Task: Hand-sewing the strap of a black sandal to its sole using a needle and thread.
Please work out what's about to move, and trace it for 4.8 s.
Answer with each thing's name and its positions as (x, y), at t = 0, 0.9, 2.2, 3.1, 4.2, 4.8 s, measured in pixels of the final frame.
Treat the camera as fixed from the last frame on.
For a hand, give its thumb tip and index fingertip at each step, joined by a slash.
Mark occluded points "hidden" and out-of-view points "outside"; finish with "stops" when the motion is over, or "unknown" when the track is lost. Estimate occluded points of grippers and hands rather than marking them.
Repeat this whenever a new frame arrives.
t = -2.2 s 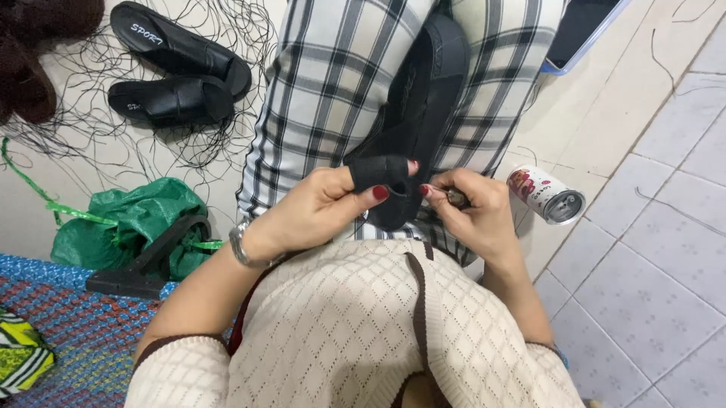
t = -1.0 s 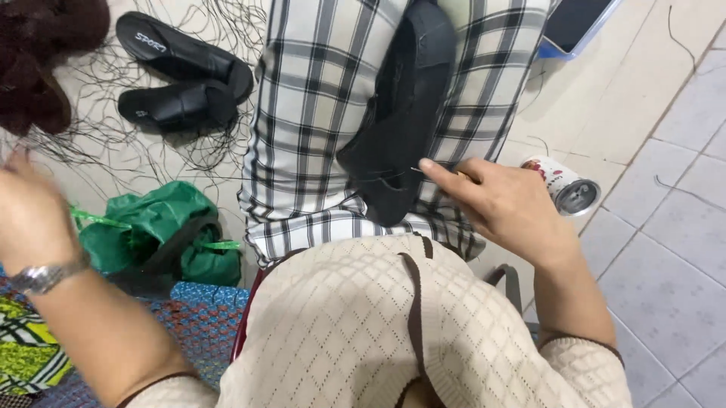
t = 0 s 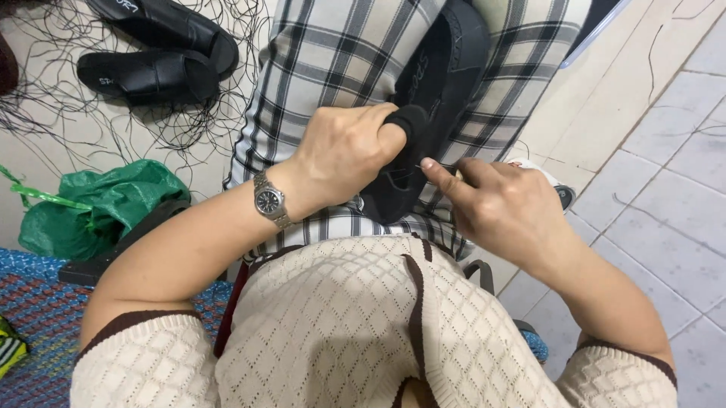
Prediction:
sewing awl with wooden handle: (451, 170) (434, 167) (472, 186) (669, 197) (460, 190) (459, 186)
black sewing thread: (397, 179) (395, 179) hidden (389, 181) (379, 180) (368, 165)
left hand: (392, 113)/(384, 142) (402, 138)/(378, 141) (397, 180)/(397, 155) (126, 83)/(114, 54) (371, 199)/(340, 206) (198, 154)/(201, 159)
right hand: (468, 184)/(426, 161) (446, 179)/(423, 168) (432, 198)/(432, 193) (689, 177)/(709, 174) (427, 171)/(431, 182) (463, 216)/(440, 195)

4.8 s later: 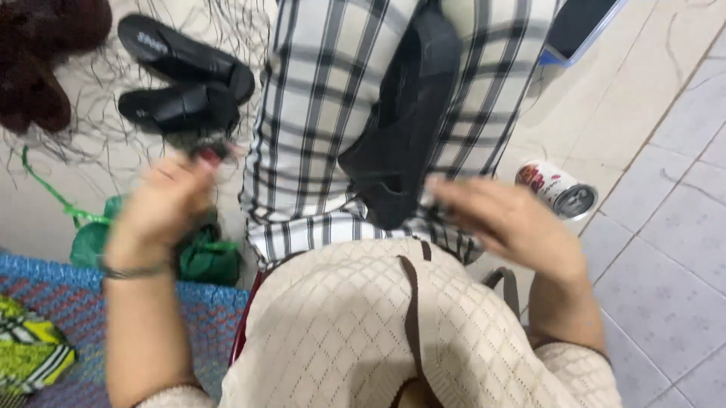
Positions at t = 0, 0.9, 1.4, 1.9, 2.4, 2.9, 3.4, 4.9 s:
sewing awl with wooden handle: (445, 189) (454, 187) (441, 168) (424, 164) (420, 172) (472, 197) (489, 177) hidden
black sewing thread: (369, 177) hidden hidden hidden (379, 187) hidden hidden hidden
left hand: (212, 175)/(215, 179) (360, 135)/(370, 160) (360, 131)/(365, 152) (394, 191)/(363, 199) (372, 190)/(370, 176) (384, 183)/(384, 152) (402, 181)/(393, 156) (366, 121)/(366, 122)
right hand: (452, 218)/(426, 198) (462, 203)/(422, 164) (452, 179)/(415, 161) (436, 181)/(430, 171) (437, 178)/(435, 173) (439, 206)/(435, 182) (459, 185)/(468, 174) (391, 206)/(384, 198)

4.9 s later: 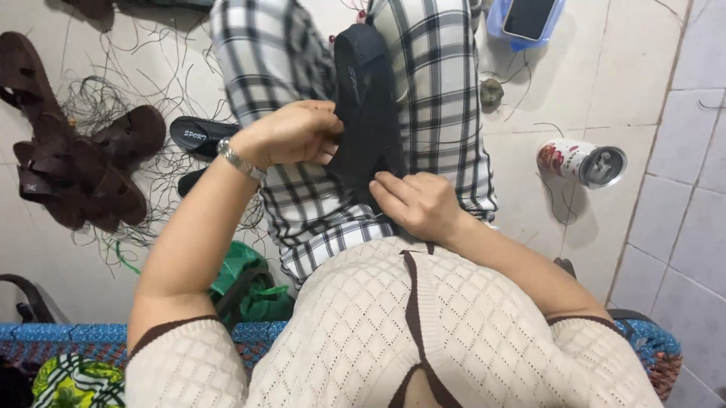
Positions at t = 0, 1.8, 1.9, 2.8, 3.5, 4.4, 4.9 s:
black sandal: (366, 113) (380, 144) (378, 143) (372, 121) (378, 124) (387, 117) (394, 117)
sewing awl with wooden handle: hidden (386, 98) (391, 102) (432, 166) (439, 159) (443, 163) (431, 158)
left hand: (348, 131)/(347, 131) (10, 106)/(23, 137) (207, 141)/(217, 148) (325, 136)/(348, 142) (358, 183)/(339, 190) (401, 194)/(399, 189) (389, 191)/(393, 194)
right hand: (378, 191)/(372, 186) (371, 93)/(373, 30) (374, 102)/(380, 36) (403, 160)/(407, 164) (436, 172)/(406, 156) (453, 178)/(419, 159) (440, 164)/(410, 160)

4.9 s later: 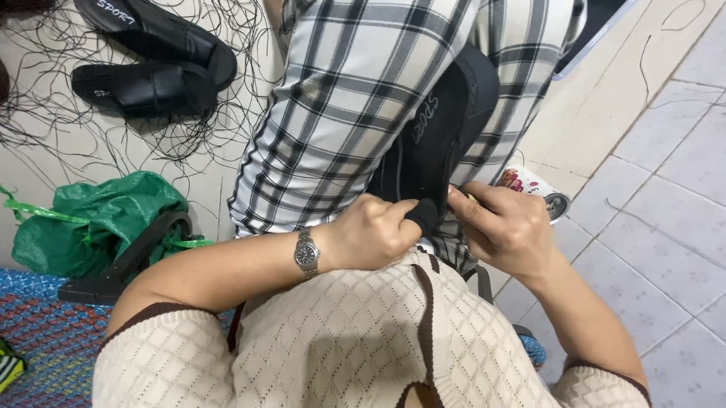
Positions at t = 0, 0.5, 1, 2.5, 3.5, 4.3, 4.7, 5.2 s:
black sandal: (440, 136) (440, 139) (443, 128) (434, 131) (450, 119) (442, 146) stops
sewing awl with wooden handle: (465, 197) (468, 194) (456, 201) (463, 205) (457, 205) (508, 247) (500, 269) (555, 196)
black sewing thread: hidden hidden hidden hidden hidden (387, 218) (394, 225) (521, 199)
left hand: (412, 222)/(411, 222) (368, 216)/(380, 202) (392, 241)/(417, 224) (396, 218)/(386, 211) (398, 233)/(419, 221) (386, 180)/(398, 169) (378, 184)/(394, 173) (320, 142)/(310, 141)
right hand: (469, 205)/(443, 192) (476, 205)/(432, 175) (461, 201)/(448, 177) (476, 212)/(440, 186) (460, 209)/(449, 188) (501, 246)/(493, 231) (461, 270)/(456, 269) (599, 223)/(595, 208)

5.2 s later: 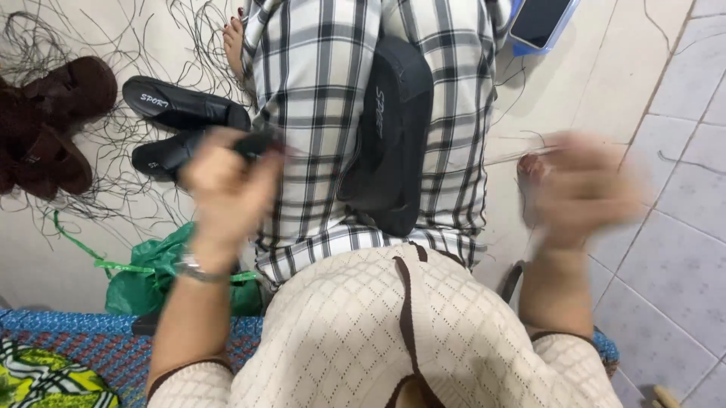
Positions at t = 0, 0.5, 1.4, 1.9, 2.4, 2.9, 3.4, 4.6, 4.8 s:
black sandal: (389, 136) (389, 136) (389, 136) (391, 124) (392, 119) (407, 113) (408, 112) (395, 127) (385, 124)
sewing awl with wooden handle: (547, 156) (458, 193) (456, 172) (451, 168) (451, 177) (455, 168) (445, 162) (441, 167) (419, 171)
black sewing thread: (488, 163) (360, 200) (351, 173) hidden hidden hidden hidden hidden (344, 198)
left hand: (281, 150)/(272, 151) (322, 213)/(296, 223) (276, 152)/(259, 133) (362, 197)/(316, 202) (379, 200)/(368, 208) (398, 201)/(395, 211) (395, 198)/(392, 206) (324, 197)/(326, 200) (316, 186)/(298, 201)
right hand: (599, 173)/(594, 159) (431, 188)/(431, 170) (450, 179)/(424, 160) (446, 174)/(411, 160) (473, 190)/(418, 160) (466, 180)/(423, 164) (449, 171)/(415, 162) (432, 178)/(414, 159) (428, 174)/(425, 169)

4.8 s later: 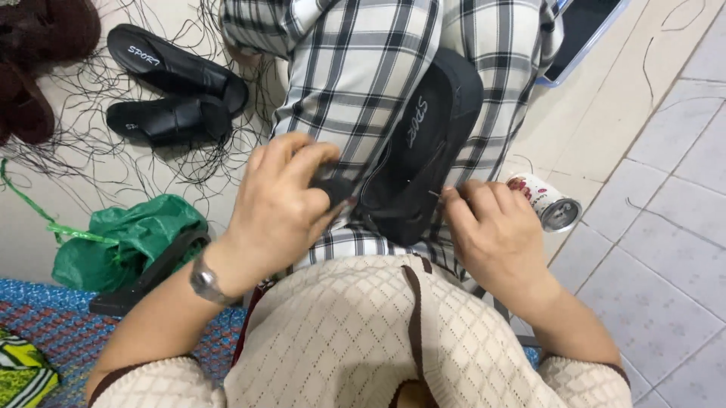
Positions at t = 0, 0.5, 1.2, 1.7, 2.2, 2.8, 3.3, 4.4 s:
sewing awl with wooden handle: (445, 196) (442, 194) (485, 223) (459, 207) (461, 203) (472, 203) (469, 199) (444, 192)
black sewing thread: (370, 213) (374, 205) (374, 211) hidden hidden hidden (393, 187) hidden
left hand: (343, 197)/(320, 209) (377, 185)/(365, 185) (361, 177)/(370, 163) (329, 176)/(334, 157) (347, 207)/(333, 201) (341, 243)/(312, 255) (355, 193)/(347, 138) (402, 219)/(401, 219)
right hand: (453, 201)/(451, 195) (446, 204)/(438, 192) (454, 222)/(454, 214) (505, 191)/(502, 199) (473, 211)/(460, 187) (446, 184)/(444, 186) (461, 203)/(436, 185) (451, 203)/(425, 187)

